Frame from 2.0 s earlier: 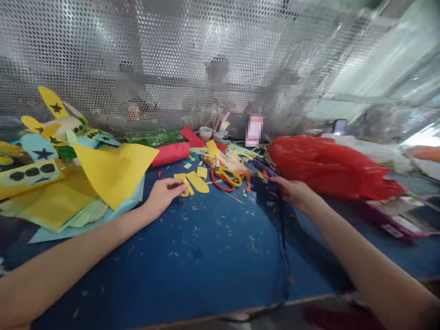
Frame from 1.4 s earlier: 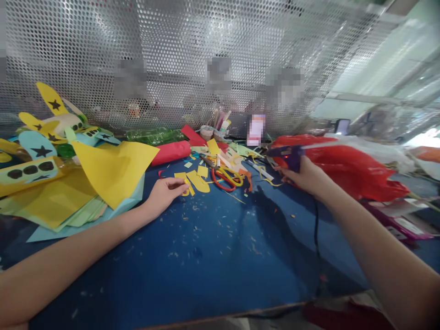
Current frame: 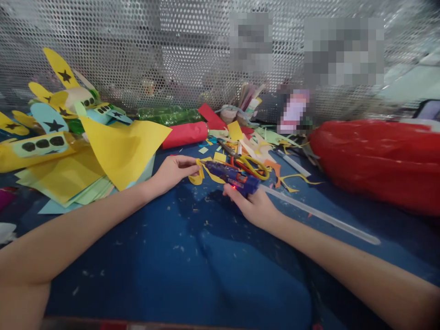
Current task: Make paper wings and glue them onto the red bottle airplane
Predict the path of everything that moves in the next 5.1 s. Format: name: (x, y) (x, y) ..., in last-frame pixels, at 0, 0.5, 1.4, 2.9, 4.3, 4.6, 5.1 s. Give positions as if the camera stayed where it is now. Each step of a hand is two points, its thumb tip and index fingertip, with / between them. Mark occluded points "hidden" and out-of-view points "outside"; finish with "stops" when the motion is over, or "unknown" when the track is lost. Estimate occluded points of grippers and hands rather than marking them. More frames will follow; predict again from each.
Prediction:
blue hot glue gun: (238, 179) (235, 180) (236, 180) (234, 183) hidden (311, 189) (311, 189)
left hand: (200, 168)/(202, 167) (200, 169)/(204, 167) (200, 170)/(204, 167) (197, 161)/(197, 157) (197, 160)/(198, 157) (200, 163)/(200, 160) (206, 171)/(206, 168)

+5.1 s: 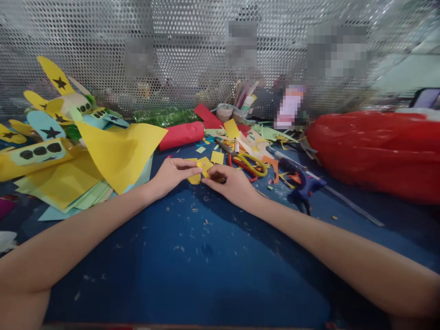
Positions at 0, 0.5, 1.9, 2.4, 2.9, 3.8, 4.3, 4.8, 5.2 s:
red and yellow scissors: (245, 162) (245, 162) (245, 162) (245, 162) (245, 162) (245, 162) (245, 161) (259, 153) (247, 170)
small rolled yellow paper stick: (202, 170) (202, 171) (206, 171) (196, 166) hidden hidden (189, 164) (200, 150) (205, 143)
left hand: (203, 170)/(202, 167) (202, 168)/(200, 164) (200, 170)/(201, 171) (198, 173)/(200, 171) (206, 184)/(193, 182) (200, 176)/(194, 170) (189, 165)/(193, 166) (196, 152)/(200, 152) (203, 148)/(202, 145)
right hand: (202, 180)/(207, 181) (204, 178)/(205, 183) (212, 171)/(208, 172) (220, 164)/(218, 162) (201, 161)/(196, 163) (235, 152)/(239, 153) (245, 164)/(251, 170) (235, 164)/(242, 165) (226, 171)/(243, 173)

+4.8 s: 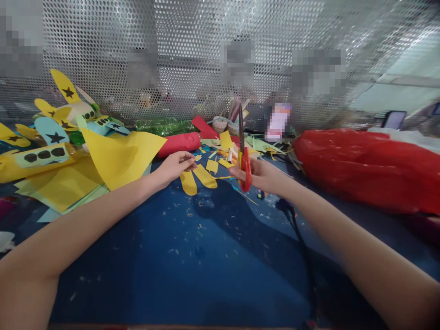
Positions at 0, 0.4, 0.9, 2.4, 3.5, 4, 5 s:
red and yellow scissors: (244, 163) (235, 177) (234, 178) (234, 171) (243, 163) stops
small rolled yellow paper stick: (197, 159) (201, 152) (203, 157) (209, 150) (218, 164) stops
small yellow paper rectangle: (212, 166) (212, 166) (212, 166) (212, 166) (215, 169) (211, 175) (208, 178)
left hand: (193, 160)/(197, 160) (200, 157)/(198, 154) (204, 161)/(202, 158) (207, 153)/(210, 151) (189, 172)/(195, 165) (207, 169)/(207, 182) (208, 184)/(204, 174)
right hand: (228, 172)/(234, 174) (219, 178)/(235, 180) (219, 180)/(237, 183) (220, 172)/(237, 184) (221, 171)/(218, 174) (224, 177)/(215, 177) (221, 181)/(214, 180)

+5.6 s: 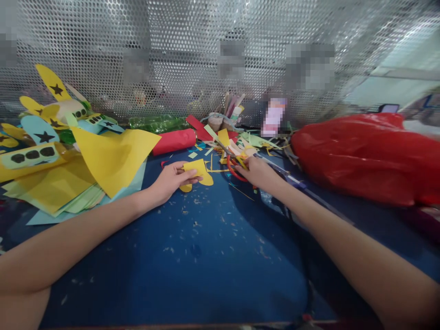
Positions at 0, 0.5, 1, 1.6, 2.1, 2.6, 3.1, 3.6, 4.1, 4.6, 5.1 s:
red and yellow scissors: (237, 163) (244, 156) (241, 157) (238, 158) (238, 157) (239, 161) (243, 164) stops
small yellow paper rectangle: (195, 169) (200, 141) (211, 128) (212, 129) (214, 129) (211, 136) (210, 170) (206, 189) stops
left hand: (200, 170)/(199, 167) (202, 142)/(204, 141) (214, 130)/(217, 129) (217, 130)/(220, 129) (218, 130)/(221, 129) (214, 138)/(217, 137) (208, 174)/(211, 174) (204, 196)/(203, 191) (205, 190)/(207, 195) (204, 192)/(205, 193) (204, 191)/(201, 193)
right hand: (236, 165)/(243, 170) (239, 147)/(235, 162) unknown

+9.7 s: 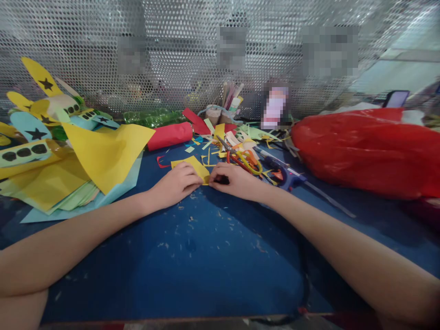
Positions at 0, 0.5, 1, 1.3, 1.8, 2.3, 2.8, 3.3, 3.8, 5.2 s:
small yellow paper rectangle: (206, 182) (204, 182) (205, 182) (204, 181) (204, 181) (201, 179) (205, 180) (204, 180) (203, 179) (214, 176)
left hand: (202, 184)/(203, 186) (201, 184)/(201, 186) (201, 183)/(202, 186) (200, 183)/(201, 185) (199, 182)/(201, 185) (190, 181)/(201, 179) (201, 185)/(202, 186) (200, 184)/(201, 185) (199, 183)/(202, 183) (206, 175)/(210, 173)
right hand: (212, 183)/(211, 185) (211, 184)/(210, 186) (211, 184)/(210, 184) (211, 183)/(209, 184) (211, 182)/(210, 184) (211, 181)/(209, 184) (216, 177)/(212, 176) (210, 180)/(210, 181) (211, 181)/(209, 182) (213, 159)/(213, 176)

